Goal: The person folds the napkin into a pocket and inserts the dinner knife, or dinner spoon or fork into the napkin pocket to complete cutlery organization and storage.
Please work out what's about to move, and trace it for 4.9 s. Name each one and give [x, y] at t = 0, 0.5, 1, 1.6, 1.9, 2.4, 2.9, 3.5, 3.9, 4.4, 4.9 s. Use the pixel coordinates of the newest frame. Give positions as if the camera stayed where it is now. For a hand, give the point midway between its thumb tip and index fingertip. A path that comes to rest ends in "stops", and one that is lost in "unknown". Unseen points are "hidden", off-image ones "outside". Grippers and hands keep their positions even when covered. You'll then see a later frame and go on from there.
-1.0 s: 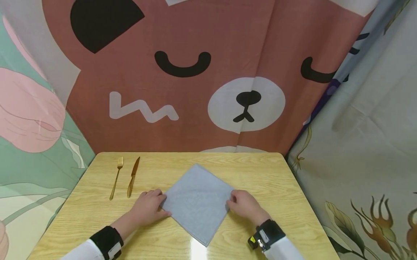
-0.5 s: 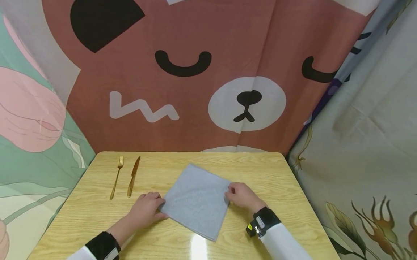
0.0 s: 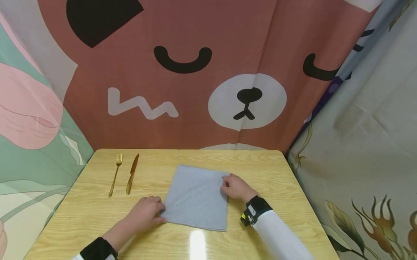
left hand: [167, 217] [171, 225] [170, 226] [171, 226] [172, 224] [182, 222] [190, 224] [194, 223] [194, 222] [179, 219] [173, 220]
right hand: [225, 189] [221, 187] [217, 194] [223, 214] [224, 217] [225, 221] [226, 222] [219, 220] [223, 217] stops

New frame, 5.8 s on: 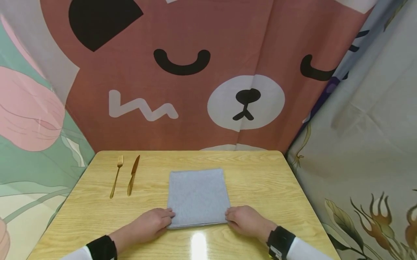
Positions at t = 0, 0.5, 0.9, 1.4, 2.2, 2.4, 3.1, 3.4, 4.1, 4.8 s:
left hand: [172, 227] [169, 228] [173, 224] [173, 217] [172, 206] [172, 205] [172, 205] [172, 205] [174, 201] [173, 199]
right hand: [229, 223] [229, 225] [230, 226] [232, 219] [228, 203] stops

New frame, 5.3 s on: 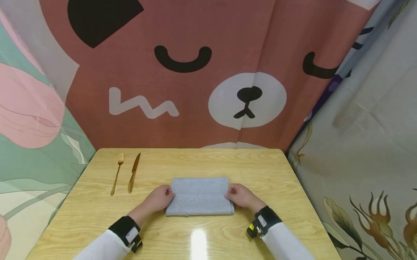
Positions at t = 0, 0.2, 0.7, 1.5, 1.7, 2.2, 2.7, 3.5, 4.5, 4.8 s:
left hand: [174, 197] [174, 197] [174, 197] [173, 196] [173, 193] [179, 184] stops
right hand: [229, 197] [229, 197] [229, 197] [229, 196] [229, 197] [225, 183] stops

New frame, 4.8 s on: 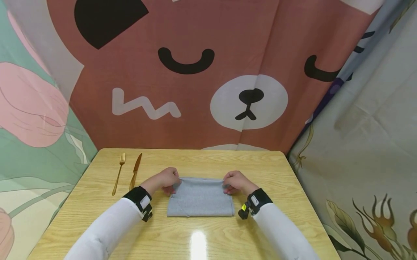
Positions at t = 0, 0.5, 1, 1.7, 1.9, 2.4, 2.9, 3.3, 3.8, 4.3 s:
left hand: [180, 182] [180, 183] [178, 185] [180, 190] [179, 188] [178, 192] [176, 201] [175, 206] [175, 210] [175, 210]
right hand: [225, 183] [225, 182] [225, 184] [229, 188] [229, 189] [229, 193] [228, 202] [228, 206] [229, 209] [230, 210]

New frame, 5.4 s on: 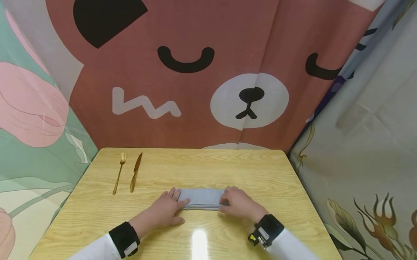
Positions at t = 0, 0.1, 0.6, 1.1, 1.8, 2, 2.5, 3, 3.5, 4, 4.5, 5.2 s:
left hand: [189, 211] [189, 212] [189, 212] [185, 208] [180, 204] [179, 201] [178, 195] [181, 201] [179, 205] stops
right hand: [221, 208] [212, 205] [200, 210] unknown

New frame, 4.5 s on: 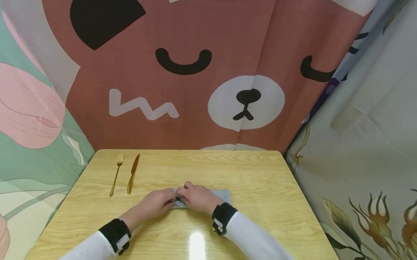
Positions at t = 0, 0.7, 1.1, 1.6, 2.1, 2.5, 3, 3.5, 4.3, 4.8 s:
right hand: [181, 198] [180, 206] [177, 202] [174, 203] [174, 209] [174, 210] [178, 211] [178, 213] [186, 212] [207, 206]

